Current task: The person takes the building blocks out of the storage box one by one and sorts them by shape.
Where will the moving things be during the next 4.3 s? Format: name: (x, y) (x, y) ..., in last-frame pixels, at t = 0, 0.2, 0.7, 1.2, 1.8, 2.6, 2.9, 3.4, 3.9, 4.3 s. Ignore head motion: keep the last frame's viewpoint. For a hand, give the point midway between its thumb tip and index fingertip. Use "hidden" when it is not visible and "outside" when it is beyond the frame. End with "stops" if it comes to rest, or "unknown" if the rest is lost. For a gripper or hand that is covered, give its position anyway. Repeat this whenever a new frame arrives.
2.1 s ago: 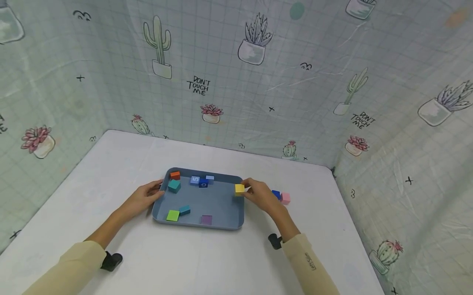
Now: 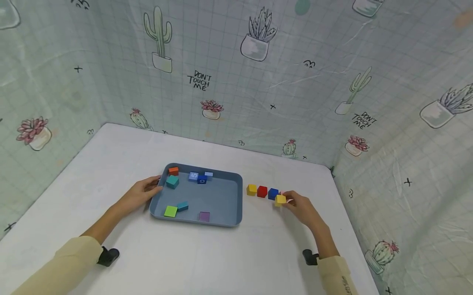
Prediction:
yellow cube block: (280, 201) (284, 200) (289, 202) (291, 202) (295, 202) (293, 199) stops
right hand: (282, 201) (285, 201) (291, 202) (293, 202) (298, 202) (295, 200) (295, 199) (296, 199) (301, 199) (295, 195)

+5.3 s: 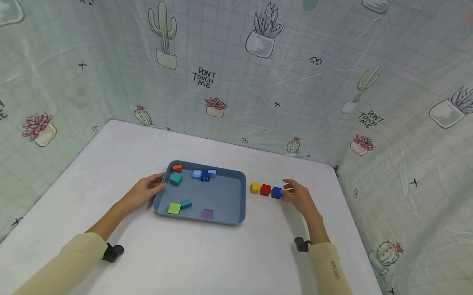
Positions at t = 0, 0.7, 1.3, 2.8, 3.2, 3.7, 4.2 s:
right hand: (281, 186) (269, 181) (259, 176) (230, 175) (223, 176) (212, 176) (204, 173)

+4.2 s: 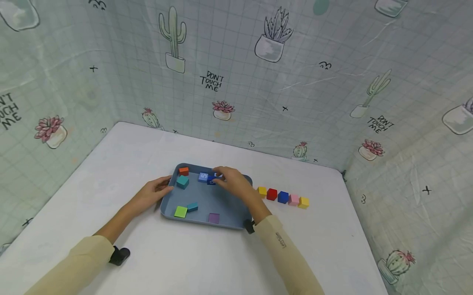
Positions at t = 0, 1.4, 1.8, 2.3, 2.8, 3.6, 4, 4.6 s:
teal cube block: (183, 182) (183, 182) (183, 182) (183, 182) (181, 182) (184, 183) (186, 183) (193, 181)
right hand: (211, 177) (189, 179) (186, 181) (183, 183) (180, 182) (183, 185) (186, 185) (192, 185)

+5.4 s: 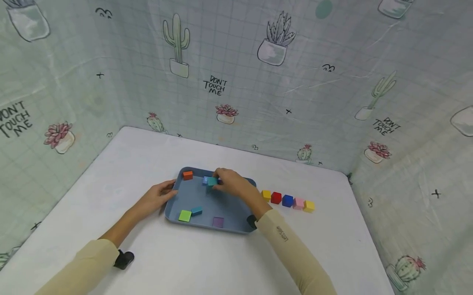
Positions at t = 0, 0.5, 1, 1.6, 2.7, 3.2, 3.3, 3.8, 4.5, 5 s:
teal cube block: (212, 182) (219, 184) (228, 186) (237, 188) (256, 191) (262, 195) (263, 195) (255, 194) (243, 201) (243, 201)
right hand: (211, 184) (219, 185) (227, 189) (237, 191) (256, 194) (262, 198) (263, 198) (255, 197) (243, 202) (227, 212)

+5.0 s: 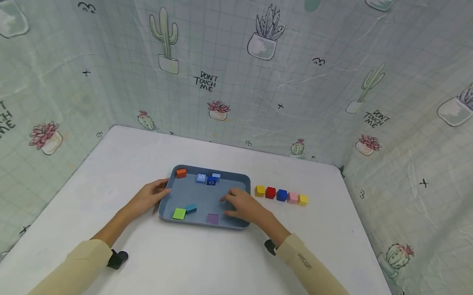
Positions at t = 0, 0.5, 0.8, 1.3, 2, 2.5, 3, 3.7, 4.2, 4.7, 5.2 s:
flat purple square block: (213, 219) (213, 219) (213, 218) (218, 216) (232, 203) (248, 196) (259, 199) (258, 213) stops
right hand: (221, 209) (209, 218) (211, 220) (217, 218) (232, 207) (247, 200) (258, 202) (258, 215) (255, 214) (250, 202) (239, 197)

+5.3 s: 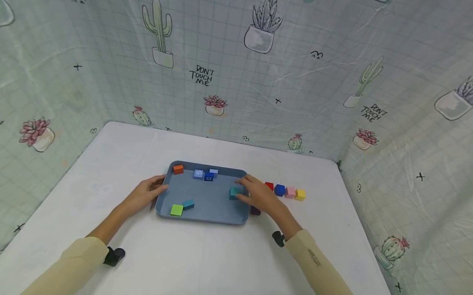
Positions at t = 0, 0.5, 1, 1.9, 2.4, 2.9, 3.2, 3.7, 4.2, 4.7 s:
plain light blue flat block: (214, 172) (214, 172) (214, 172) hidden hidden (218, 178) (220, 177) (228, 176) (238, 180) (250, 185)
right hand: (234, 192) (224, 182) (218, 178) (212, 174) (217, 175) (219, 178) (221, 179) (229, 178) (238, 182) (251, 187)

